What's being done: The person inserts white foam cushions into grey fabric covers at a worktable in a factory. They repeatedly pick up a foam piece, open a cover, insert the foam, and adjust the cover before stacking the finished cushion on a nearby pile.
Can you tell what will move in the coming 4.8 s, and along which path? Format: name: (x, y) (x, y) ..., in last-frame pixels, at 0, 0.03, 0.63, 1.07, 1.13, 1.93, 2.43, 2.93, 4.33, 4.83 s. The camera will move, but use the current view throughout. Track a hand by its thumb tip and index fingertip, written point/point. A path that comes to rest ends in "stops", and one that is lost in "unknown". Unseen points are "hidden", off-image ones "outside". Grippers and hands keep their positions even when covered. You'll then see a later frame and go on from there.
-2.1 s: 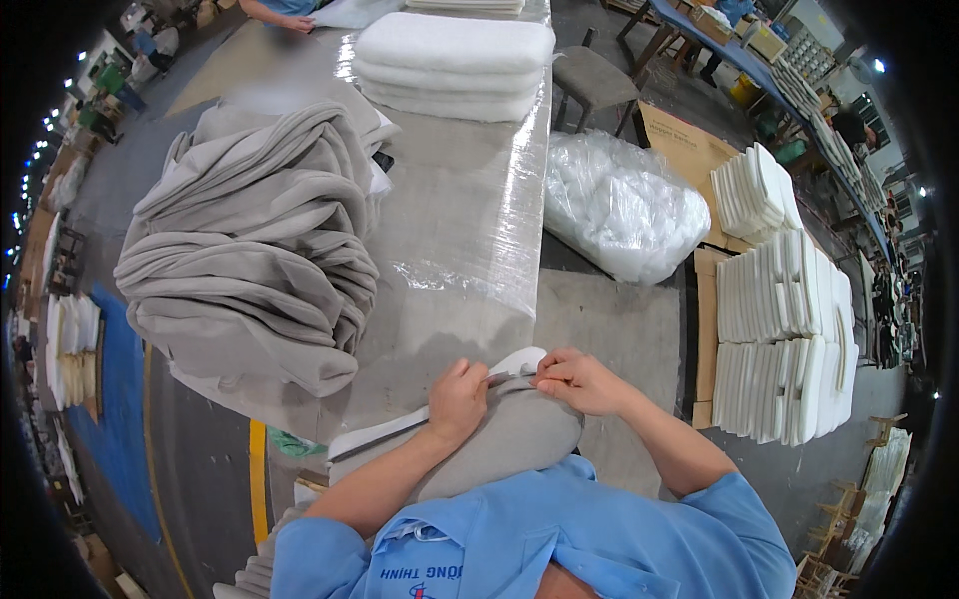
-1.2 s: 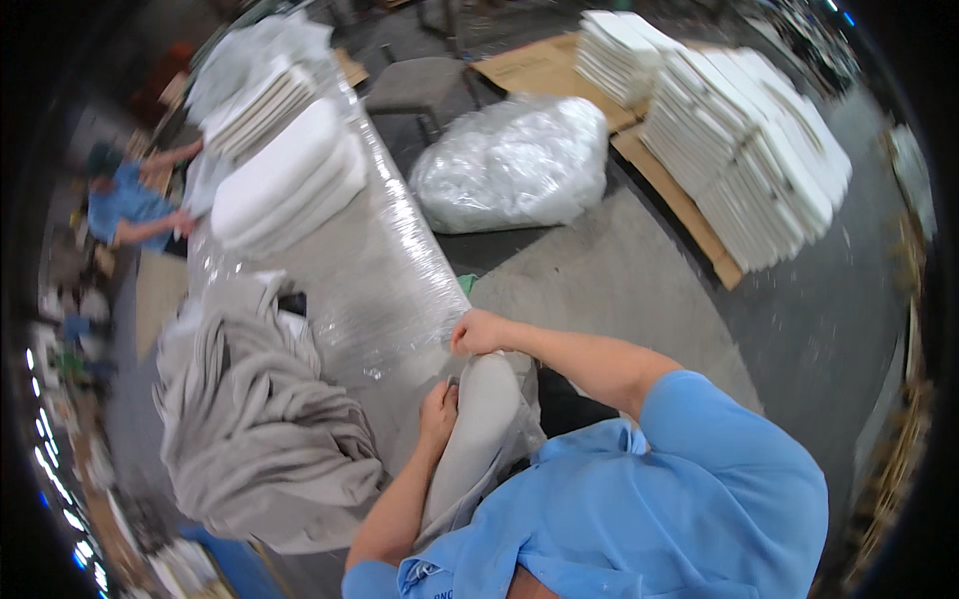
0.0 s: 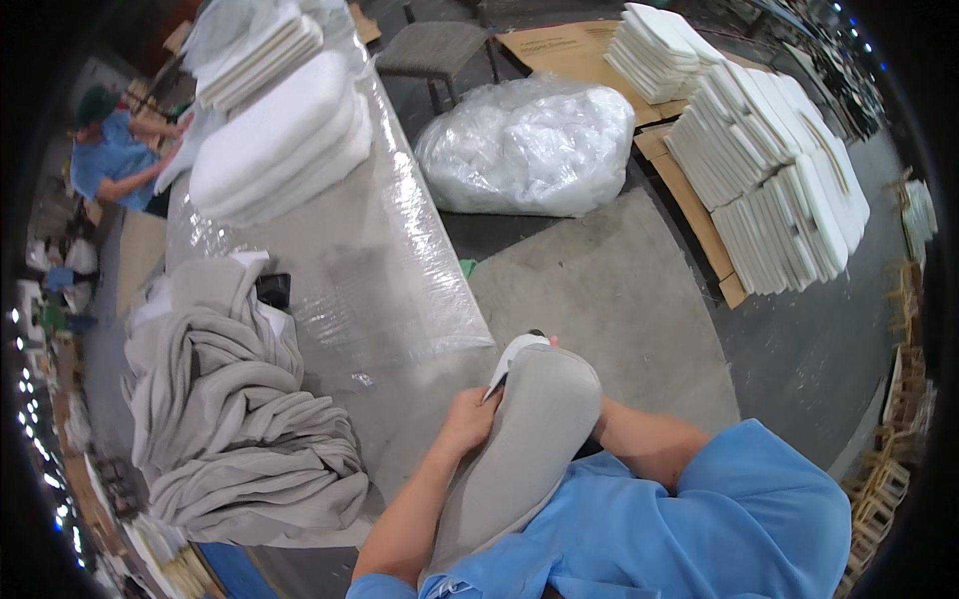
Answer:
foam cushion in grey fabric cover: (517, 446) (524, 446) (536, 438) (485, 441) (481, 441) (510, 450) (529, 450) (527, 456) (528, 450) (539, 447)
left hand: (501, 392)/(499, 398) (506, 392)/(501, 397) (506, 365)/(504, 377) (464, 372)/(471, 383) (462, 373)/(466, 380) (498, 360)/(490, 370) (523, 368)/(511, 374) (533, 362)/(521, 369) (532, 360)/(518, 361) (537, 352)/(524, 355)
right hand: (552, 339)/(518, 362) (557, 339)/(522, 364) (542, 363)/(521, 379) (530, 360)/(514, 372) (528, 360)/(512, 369) (511, 381)/(509, 376) (543, 352)/(539, 353) (540, 360)/(549, 359) stops

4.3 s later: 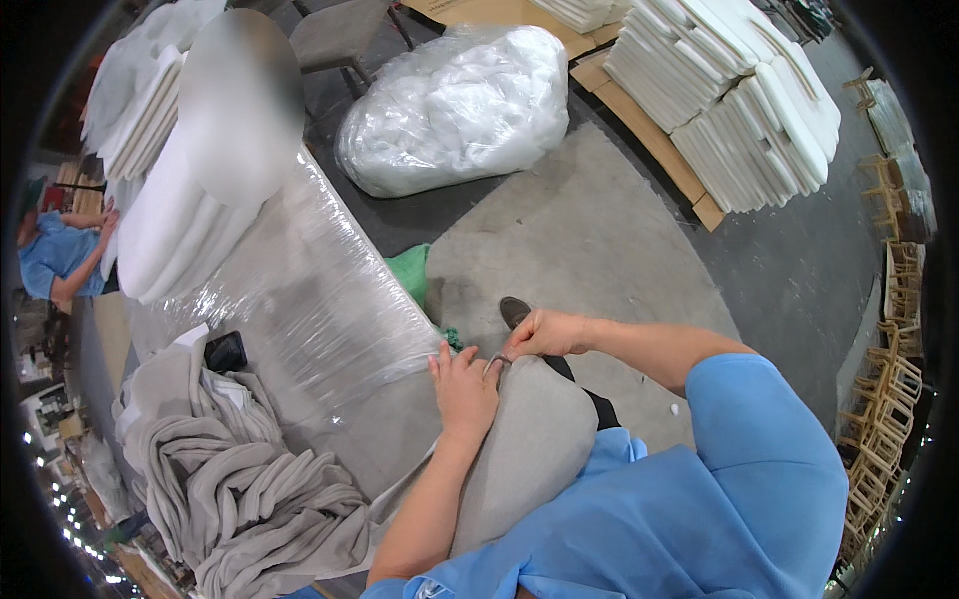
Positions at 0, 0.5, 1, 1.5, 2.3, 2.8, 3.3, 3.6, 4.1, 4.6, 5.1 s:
foam cushion in grey fabric cover: (517, 457) (528, 450) (534, 457) (496, 456) (469, 447) (495, 450) (511, 422) (474, 431) (445, 485) (442, 485) (364, 471)
left hand: (499, 364)/(486, 366) (504, 352)/(491, 357) (507, 366)/(498, 368) (505, 376)/(513, 365) (459, 368)/(459, 342) (472, 370)/(477, 343) (490, 355)/(491, 335) (425, 471)/(418, 456) (388, 535)/(375, 520) (391, 539)/(357, 505) (309, 447)/(284, 424)
right hand: (510, 357)/(507, 360) (512, 348)/(516, 355) (516, 377)/(512, 385) (493, 370)/(485, 382) (513, 307)/(478, 327) (534, 320)/(501, 350) (502, 302)/(489, 336) (495, 292)/(484, 315) (518, 456)/(471, 438) (520, 463)/(463, 457) (478, 577)/(450, 532)

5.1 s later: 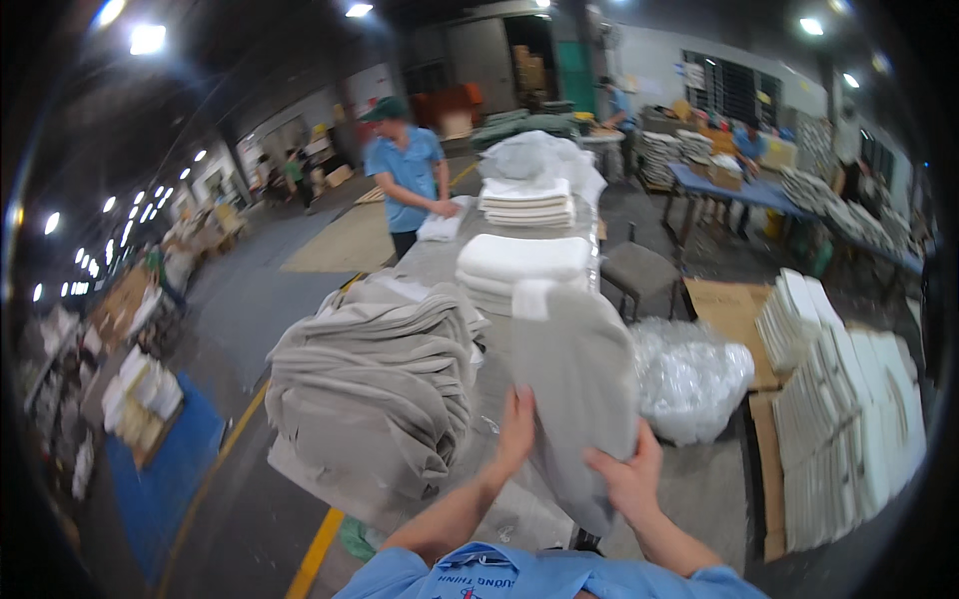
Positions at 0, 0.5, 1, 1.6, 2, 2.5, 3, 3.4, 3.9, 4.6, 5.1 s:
foam cushion in grey fabric cover: (572, 401) (492, 468) (524, 492) (541, 497) (548, 501) (550, 504) (549, 504) (548, 503) (548, 513) (545, 528) (548, 532)
left hand: (531, 392)/(521, 380) (478, 446)/(479, 448) (513, 455)/(514, 462) (629, 480)/(611, 483) (611, 485)/(605, 482) (608, 497)/(600, 489) (604, 500)/(599, 492) (605, 507)/(598, 502) (606, 512)/(599, 506) (613, 513)/(607, 514) (602, 511)/(592, 513)
right hand: (589, 452)/(608, 418) (578, 444)/(583, 445) (599, 486)/(587, 488) (594, 501)/(581, 499) (599, 496)/(584, 501) (601, 503)/(586, 504) (601, 507)/(586, 509) (601, 508)/(586, 506) (605, 512)/(591, 509) (610, 515)/(599, 509) (601, 510)/(590, 509)

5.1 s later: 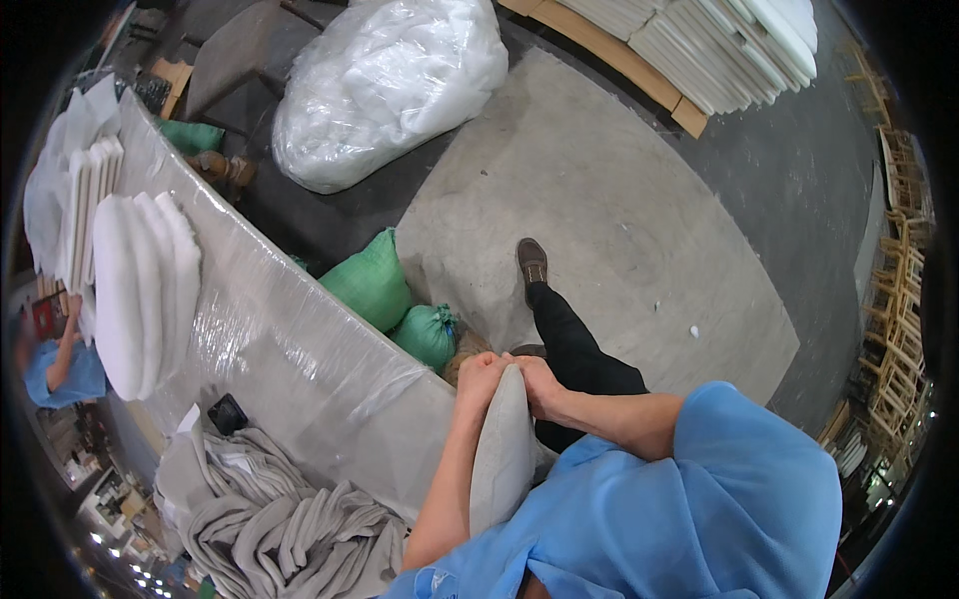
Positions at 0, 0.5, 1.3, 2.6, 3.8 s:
foam cushion in grey fabric cover: (502, 455) (532, 443) (535, 440) (522, 470) (513, 464)
left hand: (506, 359)/(503, 375) (533, 351)/(525, 365) (538, 346)/(527, 358) (478, 461)/(468, 451) (455, 491)/(463, 488)
right hand: (504, 352)/(495, 372) (525, 355)/(516, 362) (527, 351)/(522, 356) (494, 330)/(510, 369) (427, 438)/(441, 418)

